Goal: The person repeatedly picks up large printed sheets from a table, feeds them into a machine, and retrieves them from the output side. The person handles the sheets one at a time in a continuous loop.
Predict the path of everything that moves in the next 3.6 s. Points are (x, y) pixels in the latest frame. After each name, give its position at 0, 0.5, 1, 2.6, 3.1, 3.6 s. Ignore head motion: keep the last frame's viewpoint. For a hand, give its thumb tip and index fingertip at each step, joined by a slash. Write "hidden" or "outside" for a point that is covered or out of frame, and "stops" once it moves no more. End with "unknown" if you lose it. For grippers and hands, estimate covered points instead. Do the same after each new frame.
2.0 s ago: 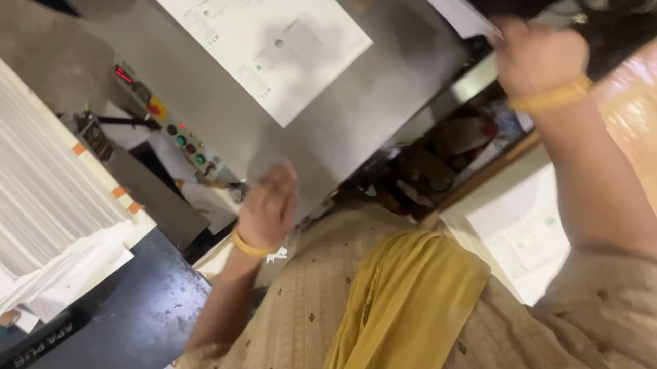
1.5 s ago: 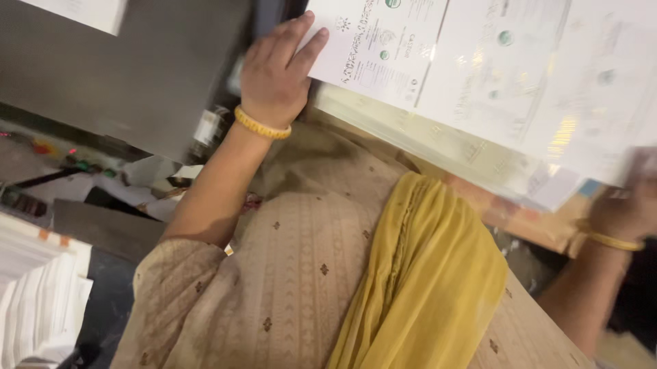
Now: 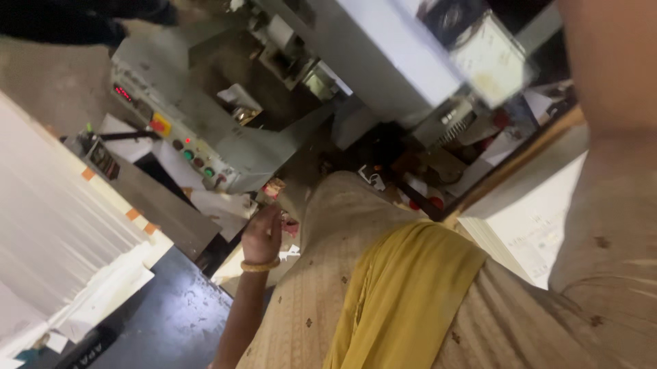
large printed sheet: hidden hidden (537, 189) (564, 189) stops
large printed sheet: hidden (227, 72) (227, 72) hidden outside outside
left hand: (279, 213)/(276, 205) (294, 185)/(289, 172) (374, 144)/(399, 130) (316, 182)/(313, 172) (343, 161)/(344, 148) (434, 89)/(464, 69)

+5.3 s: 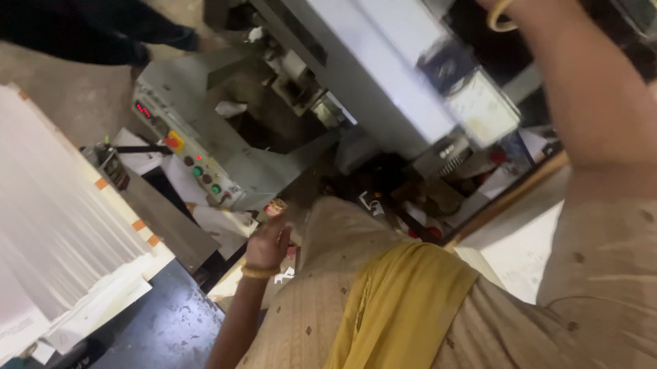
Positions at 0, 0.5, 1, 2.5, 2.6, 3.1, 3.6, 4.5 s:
large printed sheet: hidden (429, 7) (533, 279) (550, 263) (550, 263) (550, 263) (550, 263) hidden
large printed sheet: hidden (244, 53) (244, 53) hidden hidden (440, 17) (571, 254) (555, 238)
left hand: (288, 228)/(286, 216) (307, 204)/(303, 182) (370, 216)/(399, 206) (288, 237)/(286, 231) (289, 246)/(289, 239) (326, 240)/(325, 227) (394, 197)/(414, 189) (378, 204)/(390, 180)

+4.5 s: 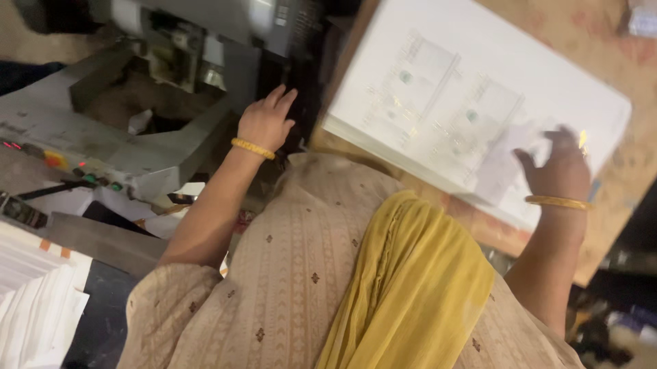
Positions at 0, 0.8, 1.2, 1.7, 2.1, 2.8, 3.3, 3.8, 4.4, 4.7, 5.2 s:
large printed sheet: hidden hidden outside (493, 55) (473, 93) (512, 122) (512, 122) (512, 122) (512, 122) hidden hidden
large printed sheet: hidden hidden outside outside hidden hidden hidden outside outside (465, 54) (460, 66)
left hand: (292, 123)/(292, 89) (237, 189)/(234, 180) (233, 118)/(227, 105) (303, 31)/(321, 0) (357, 97)/(366, 59) (296, 104)/(294, 83) (239, 178)/(239, 173) (244, 147)/(242, 135) (282, 18)/(280, 6) (340, 76)/(346, 62) (328, 79)/(332, 47)

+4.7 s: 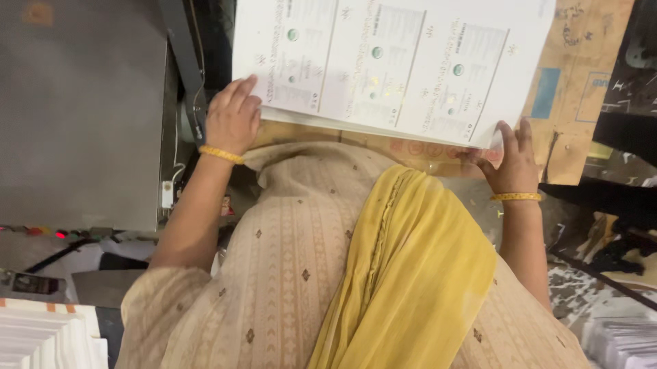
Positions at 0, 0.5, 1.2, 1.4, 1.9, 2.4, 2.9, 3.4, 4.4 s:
large printed sheet: (390, 56) (394, 65) (377, 58) (372, 62) (374, 64) (370, 63) (372, 42) (359, 54) (356, 39)
left hand: (257, 110)/(256, 97) (254, 110)/(249, 77) (253, 124)/(231, 75) (253, 121)/(234, 78) (252, 123)/(234, 79) (250, 122)/(232, 78) (256, 121)/(227, 80) (269, 129)/(250, 114) (279, 173)/(234, 152)
right hand: (477, 160)/(502, 130) (484, 151)/(507, 134) outside outside outside outside outside outside outside

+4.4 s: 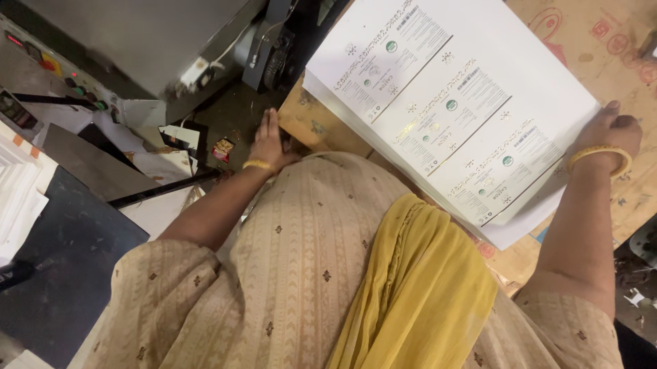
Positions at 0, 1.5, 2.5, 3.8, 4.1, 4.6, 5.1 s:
large printed sheet: hidden hidden (579, 30) (534, 126) stops
large printed sheet: hidden hidden outside hidden hidden outside (613, 42)
left hand: (298, 156)/(269, 111) (229, 171)/(224, 165) outside (274, 51)/(274, 33) (262, 91)/(262, 83) outside outside

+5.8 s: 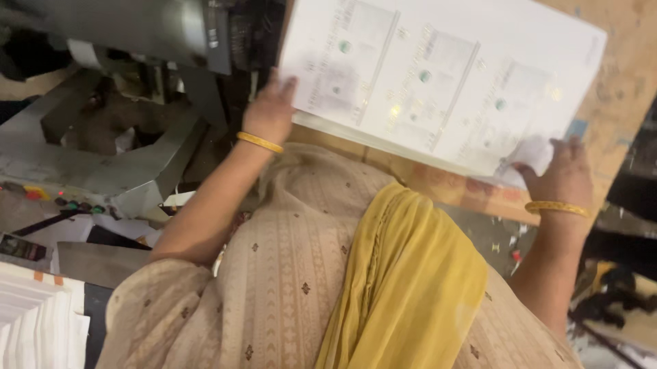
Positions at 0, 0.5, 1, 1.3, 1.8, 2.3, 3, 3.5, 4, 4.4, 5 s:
large printed sheet: (436, 82) (447, 100) (447, 100) (447, 100) (447, 100) hidden hidden hidden hidden hidden hidden
large printed sheet: hidden hidden hidden outside outside (449, 63) (482, 82) (482, 82) (482, 82) (482, 82) hidden
large printed sheet: hidden hidden hidden outside outside hidden hidden hidden outside outside (413, 27)
left hand: (294, 105)/(292, 71) (213, 130)/(204, 114) (212, 196)/(206, 185) (203, 170)/(197, 158) (70, 15)/outside (310, 91)/(307, 51) (251, 98)/(238, 68) (215, 159)/(207, 148) (204, 100)/(196, 80) outside (297, 58)/(291, 10)
right hand: (512, 164)/(552, 141) (352, 42)/(349, 13) unknown

